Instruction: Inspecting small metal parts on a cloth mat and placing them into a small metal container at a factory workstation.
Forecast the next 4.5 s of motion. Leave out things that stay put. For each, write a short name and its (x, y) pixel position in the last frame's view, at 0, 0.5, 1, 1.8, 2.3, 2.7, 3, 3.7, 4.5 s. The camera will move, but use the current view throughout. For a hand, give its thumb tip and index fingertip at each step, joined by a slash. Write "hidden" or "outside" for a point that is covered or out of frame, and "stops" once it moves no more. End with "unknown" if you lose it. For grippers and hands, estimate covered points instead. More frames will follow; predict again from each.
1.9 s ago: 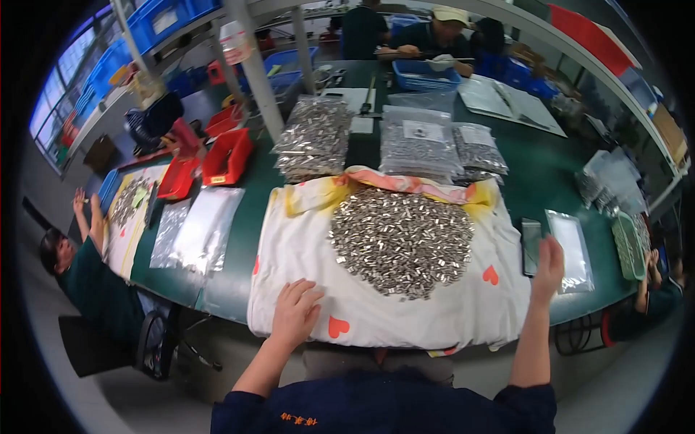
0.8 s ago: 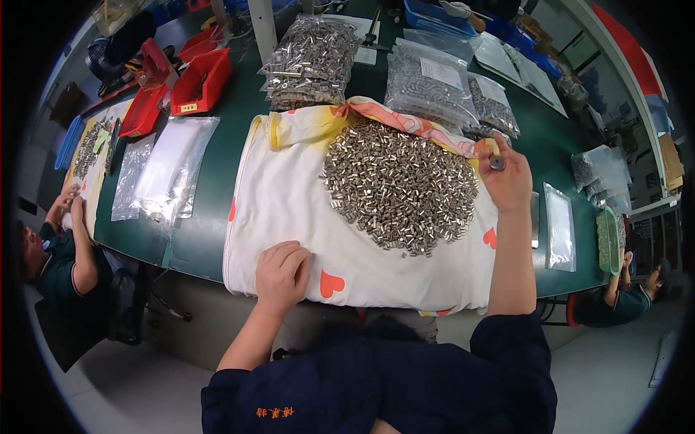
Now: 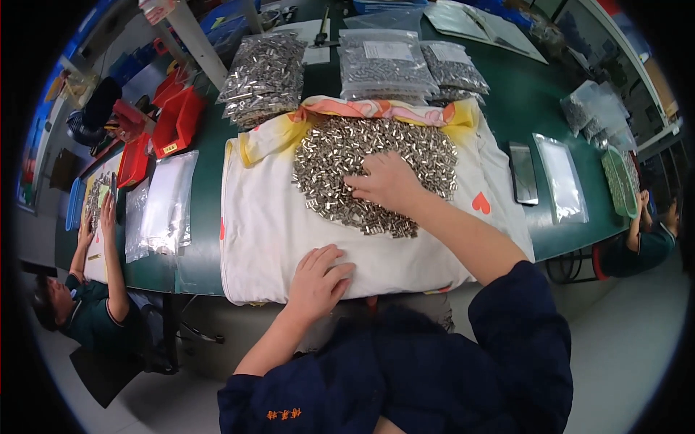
pile of small metal parts: (375, 174) (375, 171) (385, 162) (386, 172) (390, 169) (386, 170) (378, 165) (381, 168) (386, 167)
left hand: (345, 283)/(350, 268) (388, 245)/(403, 233) (401, 239)/(414, 224) (379, 115)/(385, 103) (381, 98)/(374, 97) (414, 176)/(418, 164) (413, 221)/(417, 210) (409, 172)/(412, 162) (379, 178)/(389, 167)
right hand: (356, 195)/(350, 182) (382, 121)/(385, 107) (447, 134)/(445, 131) (443, 138)/(440, 135) stops

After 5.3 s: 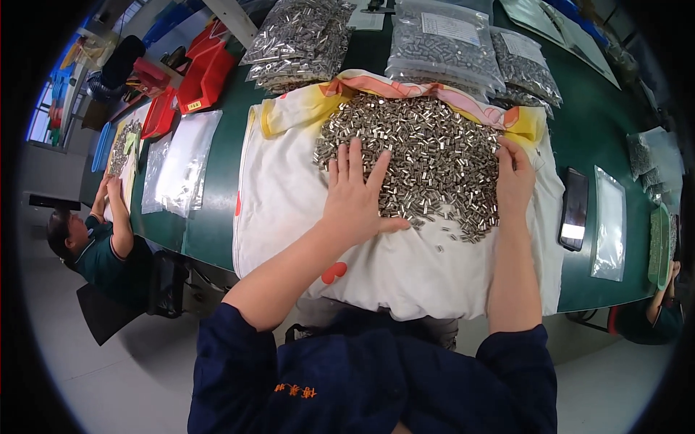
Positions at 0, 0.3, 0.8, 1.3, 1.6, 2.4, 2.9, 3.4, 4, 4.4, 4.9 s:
small round metal ring gauge: hidden hidden (526, 240) hidden hidden hidden hidden hidden (443, 274) (469, 263) (473, 255)
white cloth mat with red hearts: (396, 201) (396, 201) (396, 201) (408, 202) (401, 194) (403, 140) (399, 209) (391, 196) (397, 197) stops
pile of small metal parts: (413, 161) (412, 162) (411, 163) (411, 163) (413, 148) (424, 112) (416, 148) (416, 148) (416, 148) (416, 148) (426, 155)
left hand: (403, 220)/(383, 150) (432, 191)/(416, 128) (299, 262)/(313, 208) (272, 276)/(280, 271) (248, 164)/(249, 153) (225, 87)/(227, 75) (243, 259)/(245, 249) (246, 308)/(241, 295) (314, 118)/(313, 109) (300, 103)/(301, 84) (369, 137)/(347, 110)
right hand: (501, 150)/(499, 140) (501, 149)/(499, 139) (501, 226)/(503, 201) (505, 280)/(504, 273) (544, 196)/(545, 187) (587, 146)/(580, 136) (519, 294)/(517, 287) (498, 329)/(499, 318) (419, 274)/(414, 260) (446, 262)/(442, 249) (463, 239)/(460, 230)

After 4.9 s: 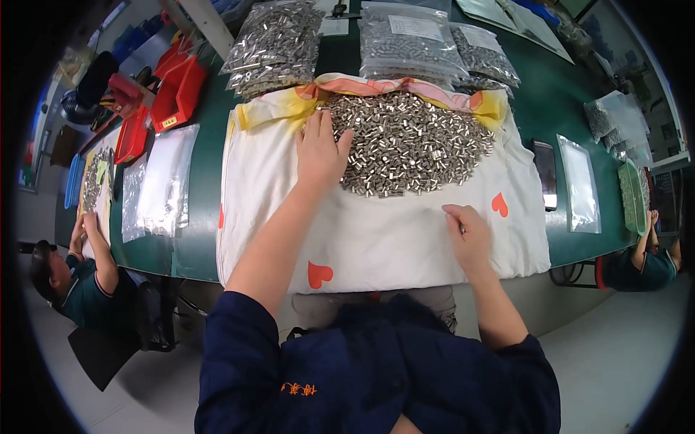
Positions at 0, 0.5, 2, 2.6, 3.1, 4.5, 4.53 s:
small round metal ring gauge: (462, 228) (462, 229) (468, 226) hidden hidden (316, 202) (315, 198)
left hand: (349, 133)/(325, 110) (411, 121)/(406, 101) (407, 114)/(419, 95) (358, 178)/(357, 173) (372, 267)/(394, 259) (321, 213)/(321, 188) (320, 211)/(319, 185)
right hand: (450, 215)/(445, 207) (448, 217)/(445, 210) (452, 217)/(449, 208) (466, 228)/(461, 207) (378, 275)/(359, 252) (371, 195)/(368, 191) (370, 194)/(368, 190)

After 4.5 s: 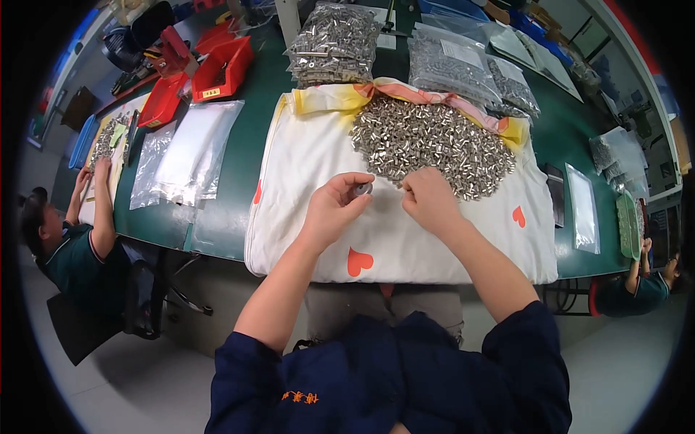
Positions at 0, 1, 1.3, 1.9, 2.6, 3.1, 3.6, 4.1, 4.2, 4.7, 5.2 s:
small round metal ring gauge: (364, 189) (338, 191) (346, 197) (350, 203) (347, 197) (350, 195) (352, 194) (351, 196) (349, 193) (347, 190) (352, 194)
left hand: (368, 201)/(369, 177) (341, 204)/(340, 182) (345, 208)/(345, 184) (352, 214)/(353, 190) (349, 209)/(349, 184) (351, 207)/(352, 182) (351, 206)/(351, 181) (352, 207)/(351, 184) (350, 206)/(347, 183) (347, 201)/(345, 179) (352, 205)/(350, 184)
right hand: (411, 194)/(410, 190) (358, 197)/(350, 195) (359, 199)/(354, 197) (363, 202)/(361, 197) (390, 174)/(390, 169) (384, 182)/(383, 179) (363, 193)/(359, 188) (364, 195)/(360, 189) (362, 195)/(358, 189) (360, 191)/(358, 185) (362, 195)/(362, 192)

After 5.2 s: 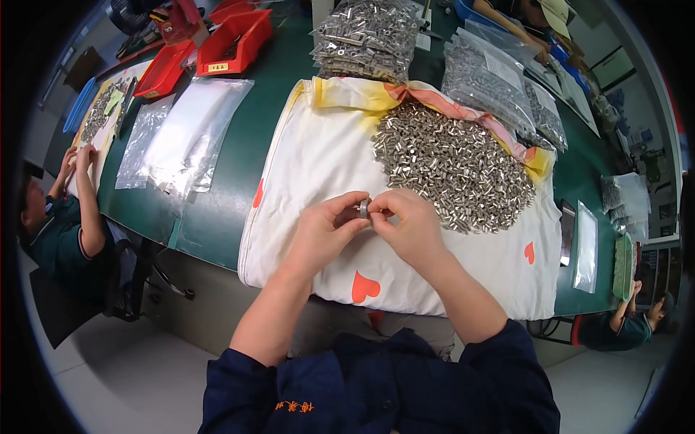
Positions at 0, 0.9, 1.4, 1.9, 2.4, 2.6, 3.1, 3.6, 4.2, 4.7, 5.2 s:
right hand: (376, 213)/(377, 209) (396, 187)/(394, 184) (395, 189)/(397, 185) (373, 217)/(375, 212) (371, 213)/(369, 207) (400, 189)/(399, 184) (405, 201)/(401, 196) (371, 209)/(367, 202) (372, 213)/(371, 208) (391, 178)/(389, 174) (374, 209)/(375, 204)

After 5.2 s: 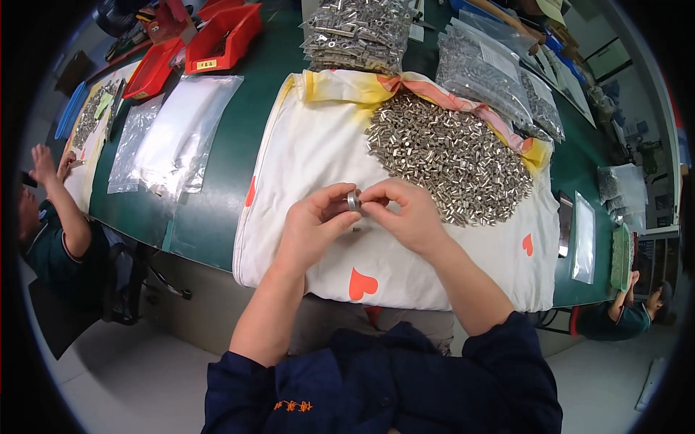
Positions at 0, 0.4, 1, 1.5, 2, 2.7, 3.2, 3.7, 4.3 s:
right hand: (370, 203)/(371, 198) (368, 206)/(367, 199) (366, 207)/(368, 204) (377, 196)/(375, 189) (398, 181)/(397, 181) (372, 209)/(370, 204) (368, 208)/(367, 202) (421, 175)/(418, 171) (388, 183)/(389, 180)

